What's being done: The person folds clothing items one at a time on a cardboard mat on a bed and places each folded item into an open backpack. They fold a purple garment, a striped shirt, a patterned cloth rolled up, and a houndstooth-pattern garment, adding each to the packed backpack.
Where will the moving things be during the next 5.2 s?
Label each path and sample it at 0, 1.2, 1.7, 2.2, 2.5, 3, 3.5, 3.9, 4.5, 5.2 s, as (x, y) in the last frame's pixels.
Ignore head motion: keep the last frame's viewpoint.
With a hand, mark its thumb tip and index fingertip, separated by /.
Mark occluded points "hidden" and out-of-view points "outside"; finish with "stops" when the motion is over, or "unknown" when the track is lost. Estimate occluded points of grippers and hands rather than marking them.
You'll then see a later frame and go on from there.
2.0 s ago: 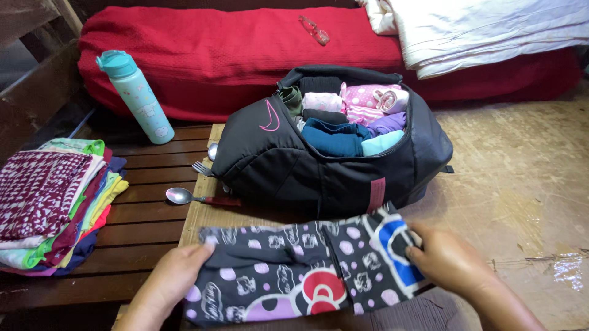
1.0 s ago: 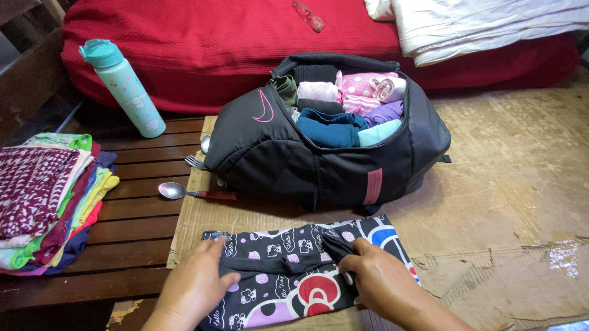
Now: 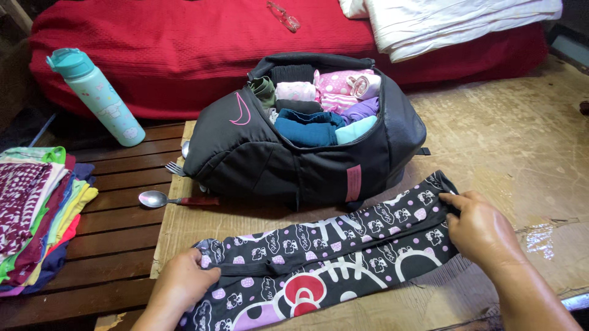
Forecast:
black Hello Kitty patterned garment: (320, 264) (299, 272) (299, 272) (296, 273) (288, 273) (290, 274) (292, 275) (292, 277) (294, 278) (298, 282)
left hand: (217, 273)/(205, 272) outside/(188, 326) (216, 308)/(219, 266) (202, 283)/(201, 274) (184, 250)/(179, 247) (181, 246)/(172, 246) (190, 317)/(185, 311) outside/(190, 329) outside outside
right hand: (449, 217)/(443, 196) (419, 284)/(410, 255) (414, 285)/(408, 253) (384, 254)/(383, 234) (384, 241)/(384, 229) (400, 228)/(398, 217) (422, 244)/(405, 243) (424, 251)/(408, 253) (424, 259)/(415, 262) (431, 272)/(428, 273)

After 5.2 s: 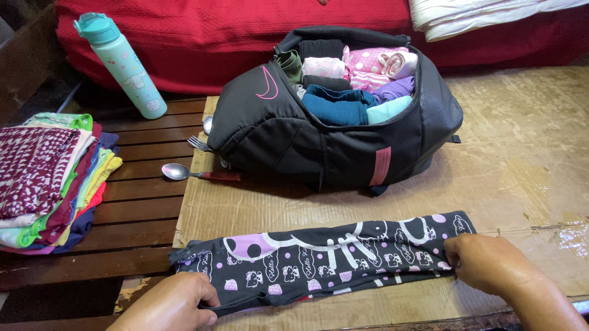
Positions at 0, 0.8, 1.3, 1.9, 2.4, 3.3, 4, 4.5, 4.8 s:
black Hello Kitty patterned garment: (322, 262) (322, 252) (318, 248) (320, 253) (320, 257) (322, 251) (314, 233) (316, 230) (319, 226)
left hand: (212, 325)/(215, 313) (195, 210)/(198, 205) (198, 217)/(205, 211) (210, 277)/(212, 267) (214, 289)/(215, 270) (199, 298)/(197, 290) (192, 230)/(190, 227) (199, 217)/(185, 197) (268, 261)/(250, 216)
right hand: (460, 263)/(456, 264) (438, 194)/(441, 190) (431, 191)/(434, 187) (442, 221)/(441, 205) (466, 226)/(457, 210) (457, 251)/(456, 244) (435, 201)/(442, 200) (431, 190)/(446, 174) (377, 235)/(380, 200)

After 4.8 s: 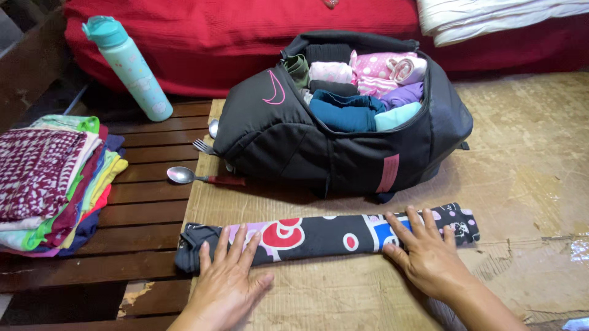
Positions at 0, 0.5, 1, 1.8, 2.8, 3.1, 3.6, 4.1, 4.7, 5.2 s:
black Hello Kitty patterned garment: (327, 236) (328, 239) (331, 237) (336, 238) (342, 236) (347, 236) (347, 236) (348, 236) (335, 245) (346, 244)
left hand: (275, 272)/(257, 226) (217, 247)/(198, 221) (208, 252)/(179, 246) (209, 249)/(192, 242) (234, 242)/(218, 221) (238, 245)/(226, 224) (221, 241)/(232, 226) (233, 244)/(211, 248) (215, 241)/(208, 231) (243, 245)/(230, 236)
right hand: (387, 246)/(390, 210) (403, 232)/(416, 202) (401, 230)/(415, 201) (400, 230)/(416, 202) (399, 230)/(414, 202) (401, 231)/(416, 202) (399, 229)/(415, 201) (402, 231)/(417, 203) (390, 241)/(397, 209) (385, 243)/(392, 210)

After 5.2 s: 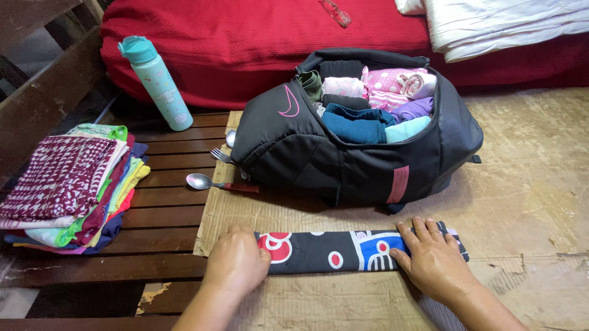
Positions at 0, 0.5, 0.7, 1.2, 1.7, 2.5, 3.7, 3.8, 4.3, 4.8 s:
black Hello Kitty patterned garment: (353, 251) (348, 252) (349, 252) (329, 257) (323, 256) (322, 263) (324, 264) (325, 264) (311, 258) (320, 259)
left hand: (254, 248)/(243, 240) (248, 254)/(230, 250) (255, 251)/(233, 238) (250, 252)/(241, 232) (263, 249)/(247, 230) (252, 255)/(240, 235) (280, 258)/(256, 251) (280, 254)/(255, 249) (273, 245)/(250, 229) (301, 247)/(289, 233)
right hand: (393, 252)/(400, 219) (391, 252)/(399, 220) (392, 253)/(399, 220) (393, 260)/(394, 229) (389, 257)/(391, 226) (396, 260)/(400, 234) (395, 262)/(399, 235) stops

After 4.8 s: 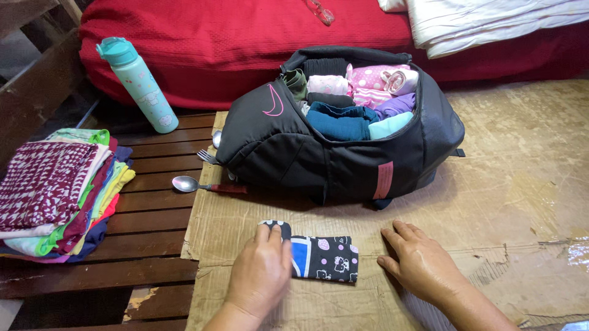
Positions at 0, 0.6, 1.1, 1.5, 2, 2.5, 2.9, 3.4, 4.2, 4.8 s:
black Hello Kitty patterned garment: (308, 255) (305, 255) (295, 258) (312, 262) (317, 263) (310, 266) (316, 270) (325, 275) (323, 260) (326, 259)
left hand: (289, 244)/(277, 230) (286, 249)/(260, 242) (283, 248)/(258, 223) (301, 265)/(284, 239) (309, 261)/(309, 243) (303, 260)/(283, 224) (321, 280)/(293, 235) (329, 305)/(317, 250) (333, 283)/(324, 241) (337, 292)/(327, 239)

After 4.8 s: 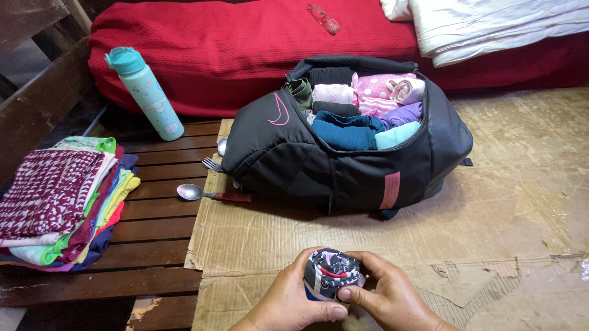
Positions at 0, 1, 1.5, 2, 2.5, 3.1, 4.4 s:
black Hello Kitty patterned garment: (332, 275) (331, 285) (330, 291) (330, 290) (335, 286) (336, 292) (336, 287)
left hand: (344, 312)/(333, 254) (330, 311)/(325, 263) (333, 319)/(334, 265) (331, 312)/(335, 269) (331, 307)/(333, 264) (334, 303)/(338, 274) (328, 293)/(336, 261)
right hand: (339, 292)/(337, 257) (337, 307)/(338, 243) (340, 314)/(332, 266) (340, 311)/(335, 261) (338, 314)/(338, 267) (338, 316)/(341, 283) (340, 311)/(334, 263)

